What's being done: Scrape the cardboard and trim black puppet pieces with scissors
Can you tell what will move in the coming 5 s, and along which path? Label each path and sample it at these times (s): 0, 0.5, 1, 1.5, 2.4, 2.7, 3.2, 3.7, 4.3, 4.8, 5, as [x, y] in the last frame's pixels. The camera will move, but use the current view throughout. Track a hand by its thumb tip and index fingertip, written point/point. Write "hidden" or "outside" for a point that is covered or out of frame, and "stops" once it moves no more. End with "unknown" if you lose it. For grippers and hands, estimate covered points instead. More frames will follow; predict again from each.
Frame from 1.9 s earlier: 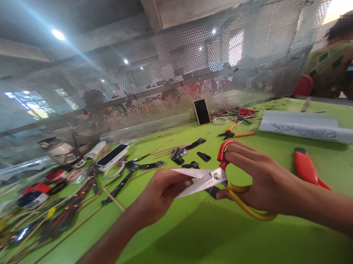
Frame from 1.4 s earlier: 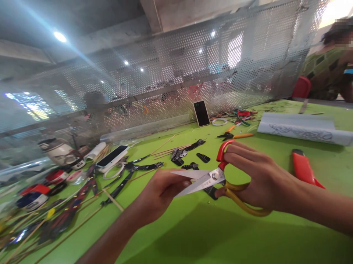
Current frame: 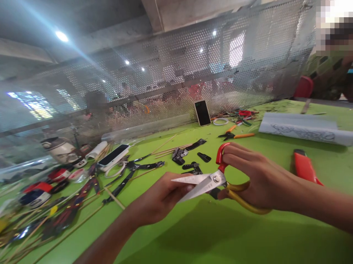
scissors with red and yellow handles: [218, 179] [220, 176] [221, 178] [221, 185] [221, 184] [220, 184] [220, 187] [220, 187] [220, 188] [218, 168] [224, 148]
left hand: [195, 187]/[203, 198] [194, 184]/[203, 190] [194, 185]/[195, 202] [195, 192]/[198, 202] [197, 190]/[191, 198] [196, 189]/[194, 198] [196, 191]/[193, 198] [196, 191]/[193, 199] [195, 197]/[200, 197] [192, 191]/[199, 195] [191, 183]/[203, 180]
right hand: [218, 189]/[221, 171] [218, 190]/[221, 166] [218, 190]/[221, 168] [219, 200]/[225, 174] [218, 202]/[222, 175] [219, 204]/[220, 174] [217, 208]/[222, 176] [218, 217]/[221, 178] [218, 204]/[224, 179] [215, 179]/[225, 168] [221, 157]/[233, 153]

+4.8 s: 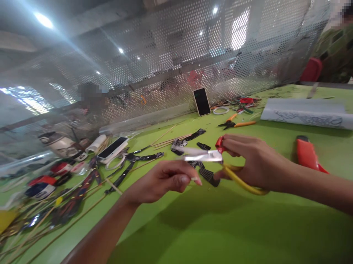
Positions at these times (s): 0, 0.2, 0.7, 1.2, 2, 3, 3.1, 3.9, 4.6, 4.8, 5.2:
scissors with red and yellow handles: [217, 156] [225, 136] [231, 135] stops
thin bamboo stick: hidden hidden hidden hidden [147, 171] [159, 177] [160, 177] [165, 177] [166, 178] stops
left hand: [190, 179]/[198, 183] [189, 172]/[202, 169] [188, 166]/[198, 164] [187, 164]/[195, 160] [186, 165]/[195, 163] [200, 179]/[204, 181] [200, 179]/[204, 181] [205, 183]/[210, 186] [207, 183]/[210, 191] [206, 182]/[210, 190] [206, 181]/[210, 191]
right hand: [215, 168]/[225, 156] [221, 145]/[233, 142] [233, 135]/[237, 132] [213, 186]/[217, 193] [211, 181]/[209, 187] [207, 179]/[206, 181] [208, 178]/[206, 182] [212, 182]/[213, 189] [211, 180]/[207, 187] stops

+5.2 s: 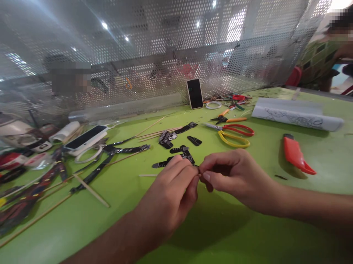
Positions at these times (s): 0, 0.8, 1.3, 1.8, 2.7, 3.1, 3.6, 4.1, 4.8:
thin bamboo stick: [153, 175] [143, 181] [142, 180] [144, 183] [147, 184] [147, 179] [143, 175] [148, 178] [198, 175]
left hand: [198, 178]/[202, 190] [193, 178]/[194, 182] [186, 174]/[191, 178] [189, 178]/[193, 183] [192, 180]/[193, 195] [194, 185]/[197, 190] [190, 179]/[195, 178] [188, 177]/[195, 182] [191, 177]/[195, 188]
right hand: [206, 178]/[201, 185] [207, 170]/[204, 180] [207, 173]/[203, 181] [205, 175]/[204, 181] [201, 175]/[202, 181] [201, 174]/[208, 180] [202, 176]/[203, 182] [205, 174]/[202, 181] [206, 173]/[201, 182]

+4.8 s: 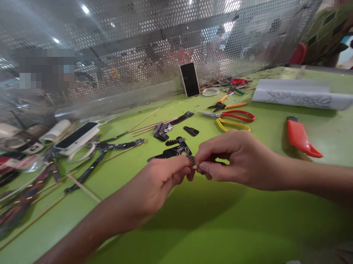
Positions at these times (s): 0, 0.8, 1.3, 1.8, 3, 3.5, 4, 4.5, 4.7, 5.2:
thin bamboo stick: [194, 167] [127, 177] [129, 191] [128, 184] [126, 184] [124, 180] [137, 171] [120, 175] [121, 172] [134, 173]
left hand: [187, 170]/[191, 181] [188, 171]/[190, 169] [187, 180]/[194, 181] [190, 177]/[193, 174] [189, 180]/[193, 170] [190, 175]/[192, 168] [190, 175]/[197, 163] [190, 179]/[195, 167] [188, 171]/[194, 162] [187, 172]/[194, 162]
right hand: [203, 165]/[197, 175] [203, 165]/[200, 174] [207, 171]/[207, 180] [200, 168]/[205, 174] [199, 170]/[206, 177] [196, 167]/[207, 173] [197, 164]/[205, 171] [195, 165]/[211, 170] [196, 163]/[207, 168] [198, 165]/[203, 171]

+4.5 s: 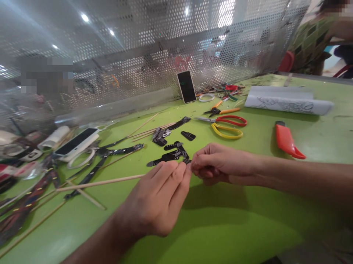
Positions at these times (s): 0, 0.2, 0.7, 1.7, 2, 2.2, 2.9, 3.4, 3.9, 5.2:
thin bamboo stick: [122, 179] [123, 176] [135, 177] [133, 172] [133, 173] [132, 173] [137, 173] [127, 177] [134, 171] [137, 171]
left hand: [186, 181]/[191, 170] [185, 174]/[190, 165] [183, 175]/[190, 165] [181, 169]/[191, 164] [183, 170]/[190, 166] [183, 169]/[190, 167] [186, 175]/[189, 165] [186, 180]/[190, 167] [183, 174]/[187, 166] [183, 171]/[187, 165]
right hand: [191, 168]/[205, 172] [192, 166]/[202, 171] [194, 168]/[198, 174] [192, 163]/[201, 172] [191, 163]/[199, 172] [192, 164]/[200, 172] [197, 168]/[201, 174] [192, 166]/[204, 170] [193, 168]/[202, 173] [191, 167]/[202, 173]

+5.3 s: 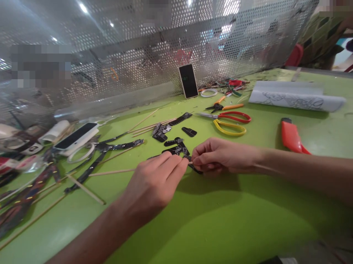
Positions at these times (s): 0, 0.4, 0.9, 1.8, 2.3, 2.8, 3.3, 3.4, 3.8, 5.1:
thin bamboo stick: [131, 171] [127, 168] [114, 181] [132, 169] [123, 166] [128, 163] [136, 168] [136, 168] [136, 168] [145, 167]
left hand: [183, 168]/[188, 163] [182, 173]/[191, 166] [183, 170]/[187, 170] [182, 165]/[186, 154] [183, 169]/[188, 161] [182, 163]/[188, 158] [185, 164]/[193, 163] [185, 164]/[192, 165] [185, 165]/[191, 166] [187, 168]/[194, 171]
right hand: [192, 165]/[203, 170] [192, 164]/[202, 166] [188, 163]/[206, 165] [188, 159]/[200, 164] [189, 162]/[202, 165] [188, 158]/[197, 165] [185, 164]/[198, 169] [184, 166]/[198, 169] [189, 164]/[193, 170] [201, 164]/[199, 175]

